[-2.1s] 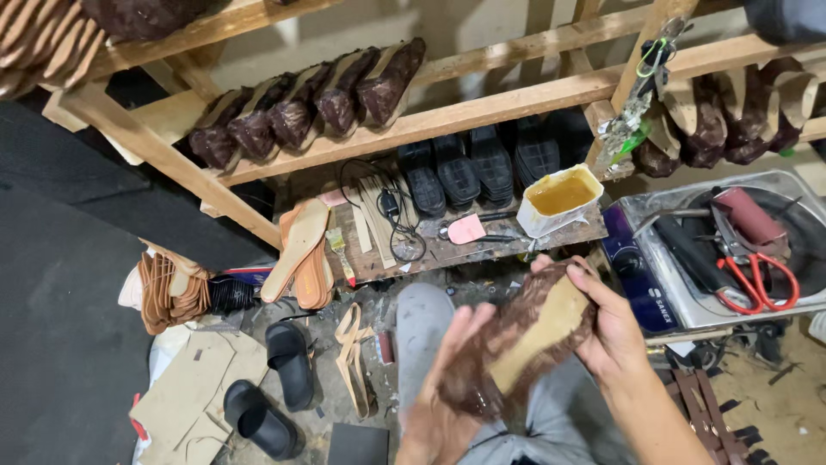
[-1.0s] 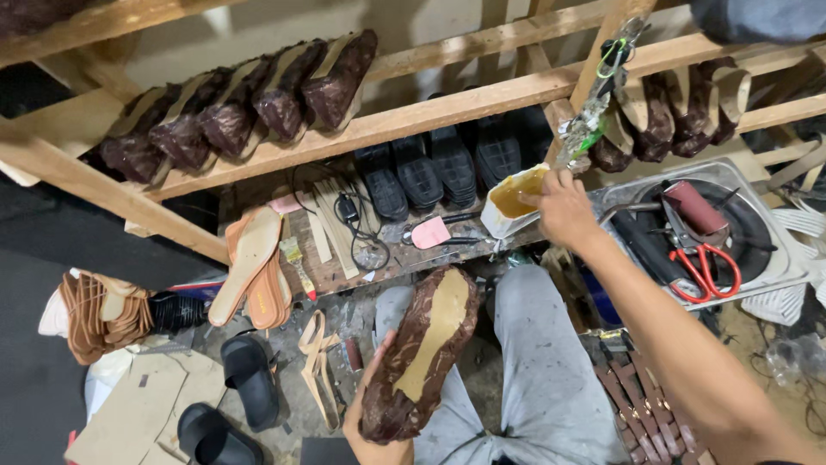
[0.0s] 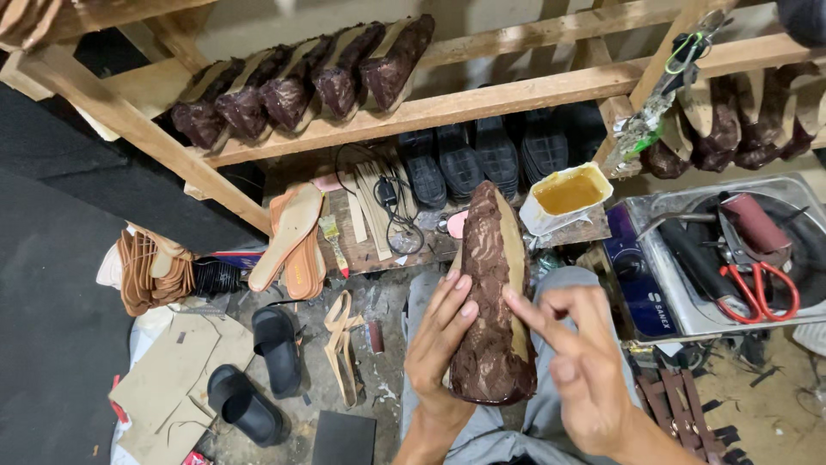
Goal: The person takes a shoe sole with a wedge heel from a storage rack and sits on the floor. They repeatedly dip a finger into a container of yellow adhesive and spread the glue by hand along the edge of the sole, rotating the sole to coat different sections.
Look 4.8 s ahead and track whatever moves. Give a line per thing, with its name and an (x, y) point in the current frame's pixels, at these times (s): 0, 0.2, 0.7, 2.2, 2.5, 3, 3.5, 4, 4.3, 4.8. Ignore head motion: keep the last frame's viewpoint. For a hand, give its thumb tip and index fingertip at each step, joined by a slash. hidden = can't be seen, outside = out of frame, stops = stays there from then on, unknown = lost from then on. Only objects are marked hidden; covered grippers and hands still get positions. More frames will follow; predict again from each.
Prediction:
brown wedge shoe sole with tan strip: (493, 300) (488, 321) (447, 321) (450, 327) (434, 318) (417, 310) (433, 304) (422, 337) (424, 339) (436, 337)
left hand: (495, 339)/(475, 303) (487, 359)/(468, 325) (455, 363)/(418, 317) (462, 376)/(435, 328) (437, 356)/(412, 311) (419, 338)/(395, 300) (446, 348)/(418, 302) (430, 376)/(406, 337) (428, 372)/(404, 334) (438, 371)/(416, 333)
right hand: (564, 359)/(522, 298) (558, 393)/(520, 333) (576, 206)/(552, 177) (511, 410)/(477, 354) (537, 362)/(479, 340) (554, 198)/(536, 180) (477, 371)/(456, 304) (484, 422)/(450, 355) (484, 434)/(450, 366) (492, 435)/(457, 367)

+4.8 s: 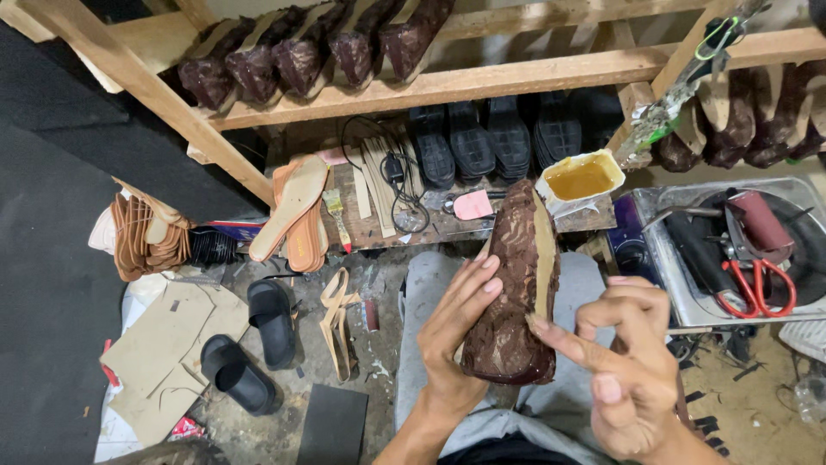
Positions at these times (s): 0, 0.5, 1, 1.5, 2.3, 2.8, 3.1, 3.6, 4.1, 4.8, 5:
brown wedge shoe sole with tan strip: (515, 287) (529, 289) (537, 298) (548, 323) (549, 310) (528, 294) (482, 254) (485, 208) (525, 286) (541, 332) (541, 331)
left hand: (513, 321)/(498, 281) (533, 328)/(513, 283) (545, 337)/(522, 290) (552, 359)/(532, 310) (551, 355)/(537, 308) (533, 338)/(511, 290) (490, 289)/(463, 244) (495, 248)/(473, 207) (529, 326)/(513, 287) (543, 366)/(525, 321) (545, 366)/(529, 317)
right hand: (593, 370)/(544, 312) (606, 374)/(556, 319) (616, 378)/(565, 327) (626, 419)/(578, 363) (647, 381)/(590, 341) (703, 306)/(628, 288) (602, 173)/(581, 145) (578, 189)/(562, 175) (616, 362)/(557, 302) (665, 444)/(582, 372) (641, 437)/(583, 365)

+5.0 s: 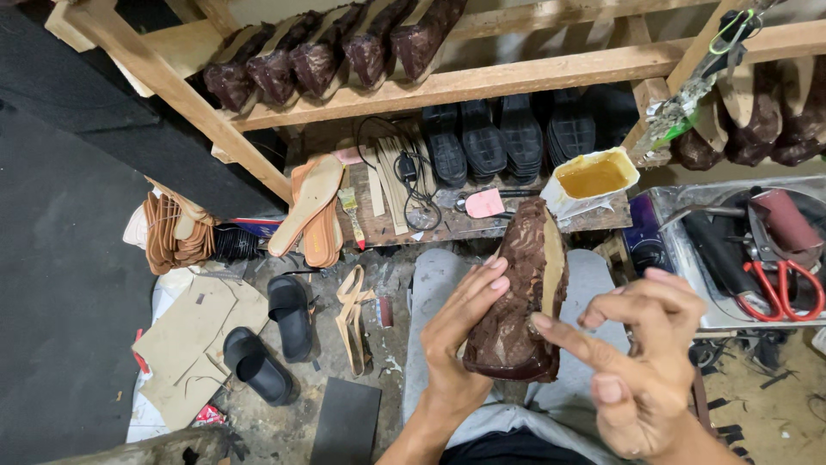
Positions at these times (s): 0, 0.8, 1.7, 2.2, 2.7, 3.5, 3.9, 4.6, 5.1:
brown wedge shoe sole with tan strip: (519, 294) (529, 312) (532, 331) (528, 338) (514, 342) (508, 332) (486, 323) (492, 301) (489, 318)
left hand: (523, 328)/(506, 280) (524, 338)/(513, 285) (518, 358)/(522, 289) (530, 373)/(524, 307) (491, 338)/(491, 289) (477, 298)/(486, 274) (433, 277)/(473, 269) (458, 263)/(472, 231) (453, 282)/(463, 245)
right hand: (591, 374)/(550, 319) (598, 374)/(550, 325) (586, 375)/(541, 321) (584, 363)/(534, 313) (563, 335)/(526, 274) (536, 300)/(518, 263) (597, 188)/(577, 160) (518, 269)/(518, 207) (520, 289)/(509, 230)

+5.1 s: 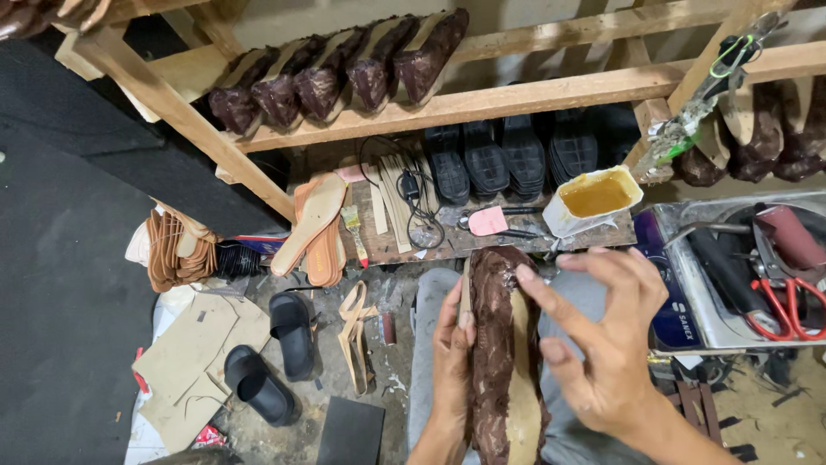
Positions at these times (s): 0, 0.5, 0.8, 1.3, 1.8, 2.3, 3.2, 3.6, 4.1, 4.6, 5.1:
brown wedge shoe sole with tan strip: (505, 355) (504, 357) (503, 361) (498, 362) (499, 365) (504, 367) (503, 364) (498, 365) (505, 368) (495, 360) (470, 343)
left hand: (467, 320)/(475, 276) (473, 319)/(472, 280) (476, 322)/(474, 281) (467, 320)/(478, 285) (474, 321)/(479, 285) (478, 324)/(482, 285) (474, 323)/(475, 288) (474, 322)/(472, 285) (466, 327)/(491, 284) (464, 304)/(521, 313) (433, 312)/(480, 303)
right hand: (542, 335)/(528, 271) (528, 343)/(521, 285) (532, 343)/(525, 280) (527, 344)/(521, 287) (540, 346)/(526, 303) (556, 343)/(536, 301) (551, 349)/(528, 307) (572, 319)/(546, 282) (563, 327)/(545, 283) (584, 331)/(550, 307) (619, 204)/(597, 176)

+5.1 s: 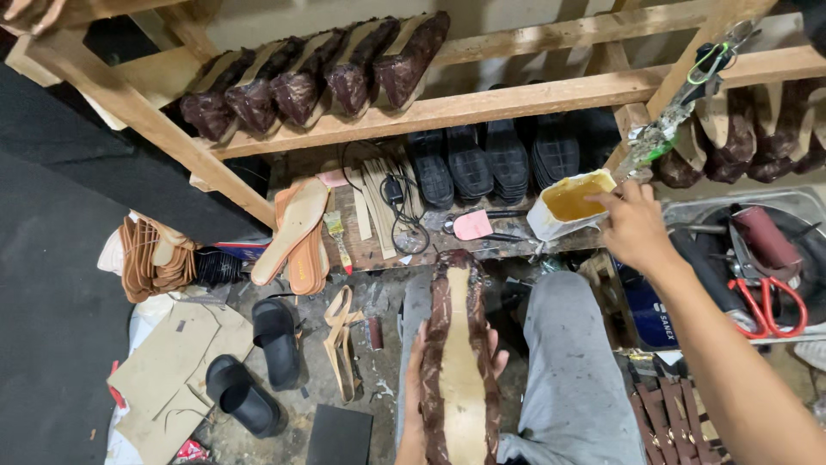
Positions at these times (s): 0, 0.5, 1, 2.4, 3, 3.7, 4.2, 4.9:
brown wedge shoe sole with tan strip: (458, 362) (472, 344) (496, 365) (496, 394) (500, 394) (498, 385) (462, 367) (485, 352)
left hand: (420, 330)/(468, 319) (437, 322)/(444, 289) (454, 347)/(461, 296) (454, 376)/(467, 317) (458, 373)/(471, 318) (457, 375)/(473, 321) (415, 355)/(438, 313) (446, 340)/(455, 288)
right hand: (604, 215)/(582, 187) (594, 221)/(571, 211) (538, 374)/(514, 293) (544, 437)/(512, 374) (552, 422)/(515, 368) (536, 371)/(513, 325) (597, 218)/(574, 186) (567, 346)/(532, 293)

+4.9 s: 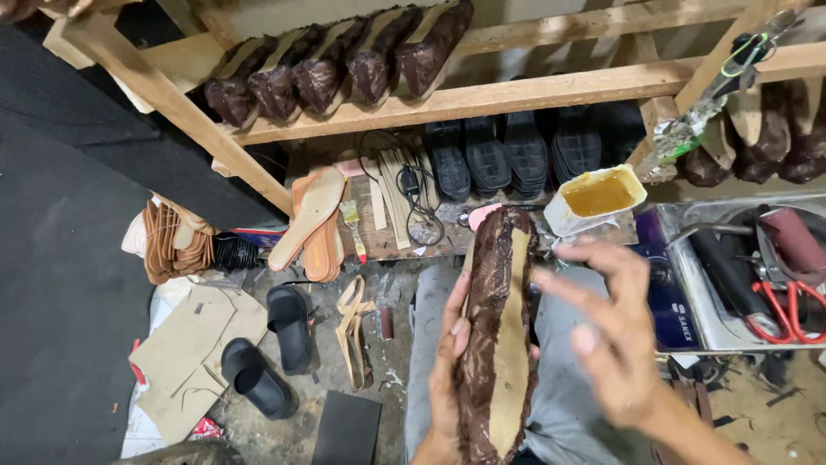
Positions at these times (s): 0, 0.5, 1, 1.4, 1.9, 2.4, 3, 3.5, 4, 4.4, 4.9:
brown wedge shoe sole with tan strip: (497, 336) (515, 367) (523, 377) (522, 380) (520, 382) (517, 378) (515, 373) (490, 351) (479, 334) (497, 325) (512, 363)
left hand: (459, 322)/(469, 273) (466, 365)/(477, 299) (475, 373)/(488, 302) (470, 378)/(490, 303) (478, 369)/(489, 297) (474, 367)/(486, 297) (470, 371)/(487, 301) (439, 338)/(468, 292) (434, 326)/(453, 284) (454, 322)/(470, 276) (461, 372)/(478, 304)
right hand: (581, 331)/(548, 277) (566, 400)/(535, 325) (584, 434)/(541, 357) (570, 454)/(531, 379) (562, 455)/(527, 392) (566, 418)/(529, 367) (571, 395)/(533, 346) (599, 281)/(567, 256) (611, 212)/(589, 194) (571, 295)/(549, 253) (555, 379)/(529, 317)

